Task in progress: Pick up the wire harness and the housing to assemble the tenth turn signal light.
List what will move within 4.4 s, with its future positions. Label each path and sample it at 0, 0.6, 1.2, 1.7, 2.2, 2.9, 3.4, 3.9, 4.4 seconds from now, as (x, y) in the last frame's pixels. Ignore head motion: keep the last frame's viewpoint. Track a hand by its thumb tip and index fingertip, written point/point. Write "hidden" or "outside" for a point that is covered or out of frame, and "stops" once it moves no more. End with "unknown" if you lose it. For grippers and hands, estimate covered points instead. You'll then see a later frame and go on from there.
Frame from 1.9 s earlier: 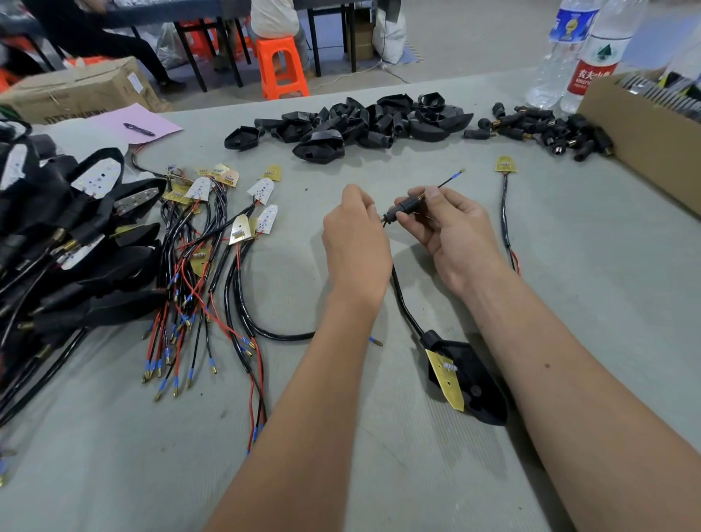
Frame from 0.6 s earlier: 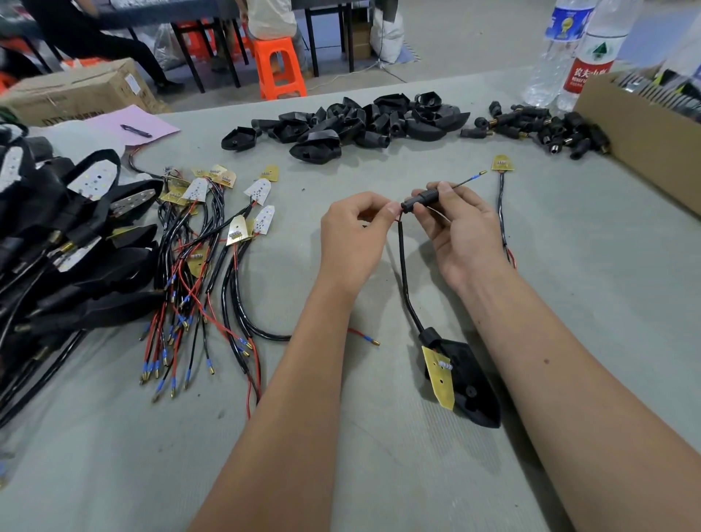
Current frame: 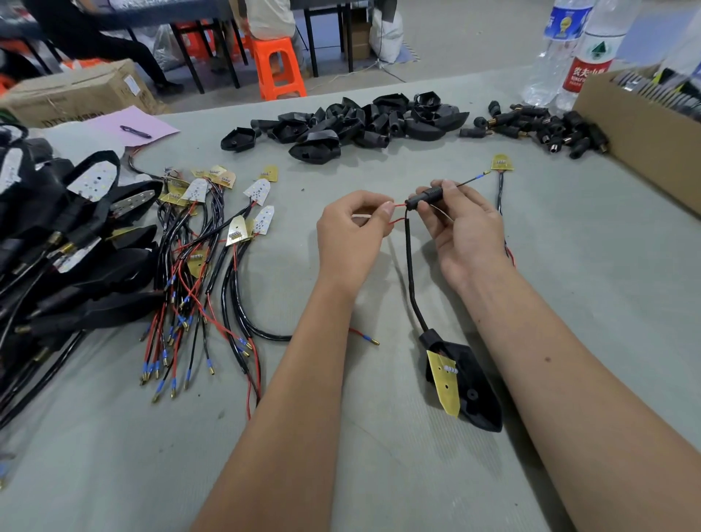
black turn signal housing: (469, 384) (467, 384) (468, 388) (467, 384) (466, 383) (430, 363) (406, 362) (407, 357) (388, 312)
wire harness with LED board: (410, 263) (410, 263) (410, 266) (406, 266) (404, 273) (382, 269) (378, 274) (398, 271) (453, 198)
black rubber mounting stem: (425, 197) (424, 198) (425, 198) (429, 193) (428, 197) (432, 208) (428, 214) (434, 230) (422, 217)
left hand: (386, 207)/(392, 209) (379, 212)/(382, 209) (384, 214)/(389, 212) (389, 216)/(393, 216) (408, 228)/(406, 219) (407, 237)/(401, 232) (405, 227)/(403, 227) (420, 248)/(412, 242) (405, 232)/(402, 232)
right hand: (443, 186)/(432, 188) (442, 186)/(435, 190) (440, 182)/(434, 190) (444, 181)/(440, 189) (443, 183)/(442, 194) (486, 185)/(468, 194) (473, 184)/(473, 188) (501, 184)/(506, 188) (467, 178)/(453, 189)

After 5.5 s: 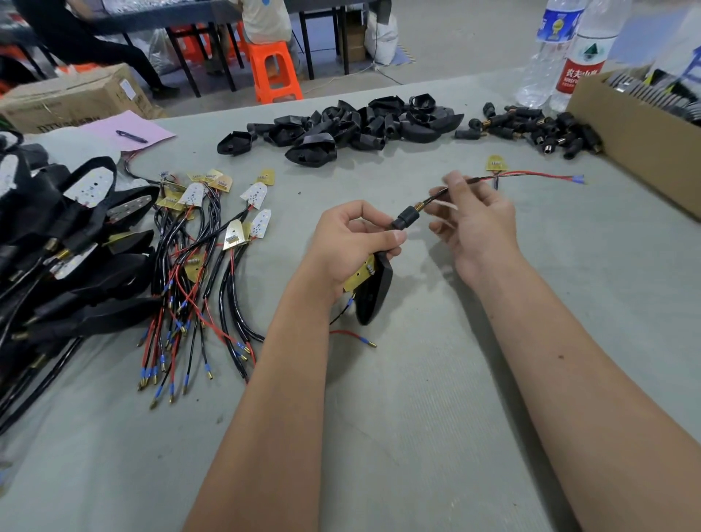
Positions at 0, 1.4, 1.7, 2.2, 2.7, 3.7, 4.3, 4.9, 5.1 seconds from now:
black turn signal housing: (373, 287) (375, 225) (374, 225) (391, 210) (386, 214) (380, 211) (376, 211) (321, 196) (253, 166)
wire harness with LED board: (440, 194) (496, 190) (493, 187) (506, 195) (503, 193) (507, 195) (498, 190) (391, 217) (310, 285)
black rubber mounting stem: (405, 218) (423, 206) (419, 207) (435, 200) (424, 202) (422, 202) (415, 199) (364, 209) (284, 204)
left hand: (400, 243)/(387, 233) (399, 243)/(394, 222) (397, 245)/(391, 222) (393, 216)/(377, 211) (370, 224)/(358, 220) (368, 217)/(352, 203) (365, 221)/(360, 211) (292, 170)/(311, 191) (259, 190)/(304, 223)
right hand: (447, 178)/(443, 184) (440, 188)/(459, 193) (432, 189)/(450, 192) (452, 184)/(465, 194) (452, 182)/(460, 190) (461, 183)/(466, 193) (452, 173)/(450, 197) (365, 223)/(363, 212) (279, 223)/(286, 219)

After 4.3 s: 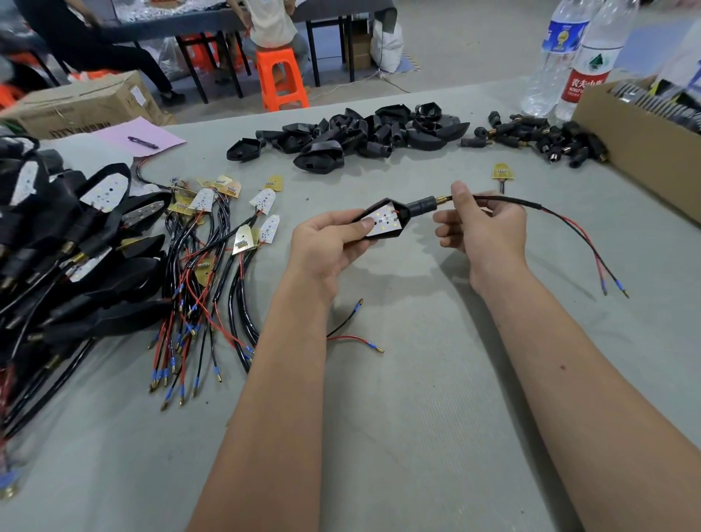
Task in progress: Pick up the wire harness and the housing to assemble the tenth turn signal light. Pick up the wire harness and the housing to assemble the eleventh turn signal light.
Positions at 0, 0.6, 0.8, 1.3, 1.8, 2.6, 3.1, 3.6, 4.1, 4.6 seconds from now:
black turn signal housing: (383, 218) (329, 203) (264, 174) outside outside hidden hidden hidden hidden hidden
wire harness with LED board: (504, 199) (398, 224) (318, 290) outside outside hidden hidden hidden hidden hidden
black rubber mounting stem: (422, 206) (372, 216) (293, 211) outside outside hidden hidden hidden hidden hidden
wire harness with LED board: (503, 184) (503, 184) (503, 184) hidden hidden (506, 223) (452, 170) (470, 163) (448, 189) (429, 200)
black turn signal housing: hidden hidden hidden hidden hidden (377, 146) (377, 142) (393, 163) (381, 228) (386, 235)
left hand: (372, 228)/(367, 218) (301, 177)/(319, 198) (269, 197)/(312, 229) outside outside (405, 218)/(419, 210) (396, 164)/(382, 139) (400, 166)/(385, 177) (395, 253)/(371, 205) (399, 253)/(390, 213)
right hand: (458, 181)/(457, 205) (372, 230)/(370, 218) (288, 229)/(295, 226) outside/(8, 201) outside (497, 230)/(513, 232) (440, 177)/(442, 178) (448, 171)/(452, 176) (412, 214)/(418, 210) (392, 228)/(400, 230)

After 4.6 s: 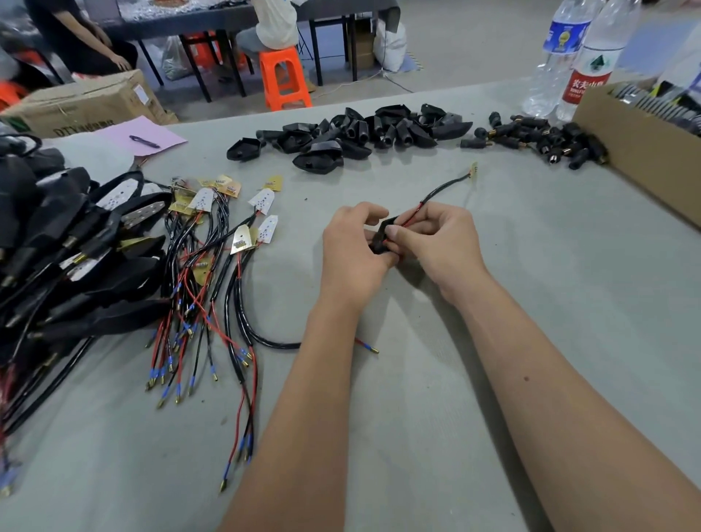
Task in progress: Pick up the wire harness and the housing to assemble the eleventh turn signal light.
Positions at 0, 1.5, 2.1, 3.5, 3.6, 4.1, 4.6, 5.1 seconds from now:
wire harness with LED board: (424, 202) (440, 199) (477, 172) (453, 192) (452, 194) (440, 216) (414, 220) (354, 236)
black turn signal housing: (382, 236) (443, 212) (438, 210) (421, 233) (420, 234) (410, 246) (404, 232) (390, 226)
left hand: (396, 255)/(387, 215) (392, 242)/(389, 240) (378, 247)/(377, 247) (381, 254)/(385, 253) (378, 249)/(382, 251) (365, 255)/(366, 252) (383, 250)/(379, 242) (365, 244)/(364, 232)
right hand: (390, 229)/(397, 231) (457, 177)/(436, 184) (464, 177)/(436, 188) (443, 197)/(437, 202) (442, 199)/(437, 205) (480, 194)/(468, 193) (431, 203)/(469, 194) (459, 206)/(446, 201)

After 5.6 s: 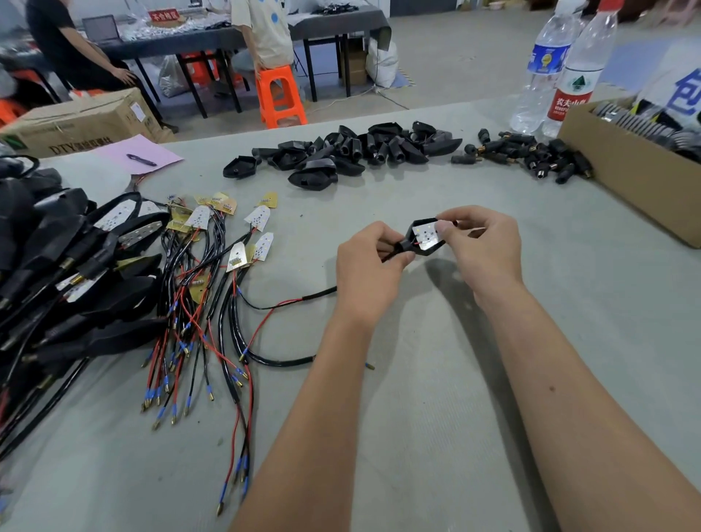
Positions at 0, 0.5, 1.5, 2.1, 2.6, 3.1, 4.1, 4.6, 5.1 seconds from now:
wire harness with LED board: (386, 259) (395, 236) (413, 245) (435, 243) (400, 273) (382, 315) (379, 325) stops
black turn signal housing: (425, 236) (452, 225) (441, 324) (432, 350) (418, 400) (432, 467) (433, 473) (430, 471) (429, 467)
black rubber mounting stem: (462, 159) (462, 159) (462, 159) (463, 158) (473, 172) (424, 216) (428, 219) (423, 222) (428, 217)
left hand: (409, 256)/(407, 247) (382, 225)/(385, 243) (418, 213)/(428, 208) (436, 197)/(443, 191) (425, 213)/(432, 217) (394, 237)/(394, 240) (402, 233)/(406, 242) (396, 230)/(396, 235) (406, 233)/(396, 234)
right hand: (439, 224)/(438, 217) (457, 227)/(465, 220) (450, 258)/(484, 271) (469, 173)/(464, 154) (470, 178)/(477, 172) (433, 211)/(433, 203) (441, 213)/(438, 206) (434, 214)/(434, 206) (441, 211)/(440, 203)

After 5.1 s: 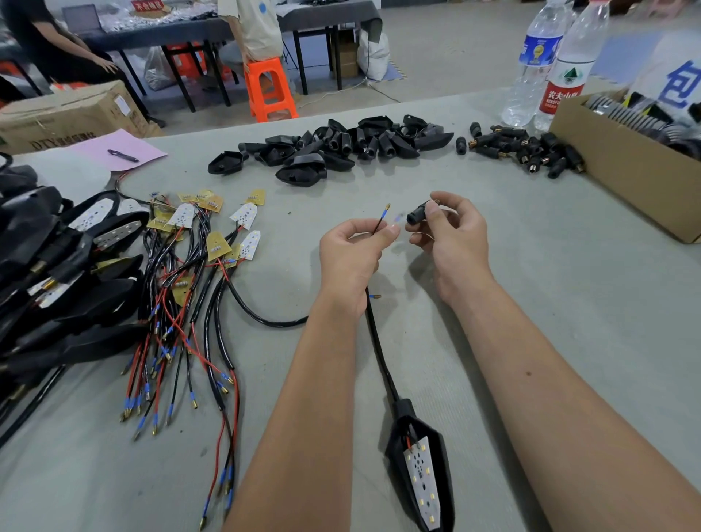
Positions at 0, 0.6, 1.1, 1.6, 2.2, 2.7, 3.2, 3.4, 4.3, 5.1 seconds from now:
wire harness with LED board: (372, 324) (371, 327) (379, 318) (395, 317) (411, 310) (403, 307) (399, 300) (404, 294) (438, 290) (437, 289)
black turn signal housing: (421, 469) (424, 475) (423, 476) (418, 469) (418, 470) (423, 462) (424, 448) (423, 445) (474, 444) (470, 434)
black rubber mounting stem: (418, 214) (416, 214) (410, 218) (415, 213) (438, 204) (414, 218) (415, 220) (423, 216) (430, 222) (432, 226)
left hand: (396, 231)/(386, 232) (387, 236)/(389, 240) (386, 243)/(396, 235) (395, 244)/(389, 226) (404, 244)/(371, 232) (401, 246)/(363, 232) (376, 220)/(370, 227) (349, 210)/(370, 215) (399, 237)/(397, 247) (406, 234)/(406, 242)
right hand: (432, 207)/(430, 199) (429, 207)/(429, 197) (418, 213)/(419, 197) (425, 205)/(422, 197) (450, 198)/(449, 189) (429, 196)/(415, 201) (429, 201)/(417, 197) (441, 200)/(424, 195) (450, 205)/(437, 201) (453, 207)/(442, 205)

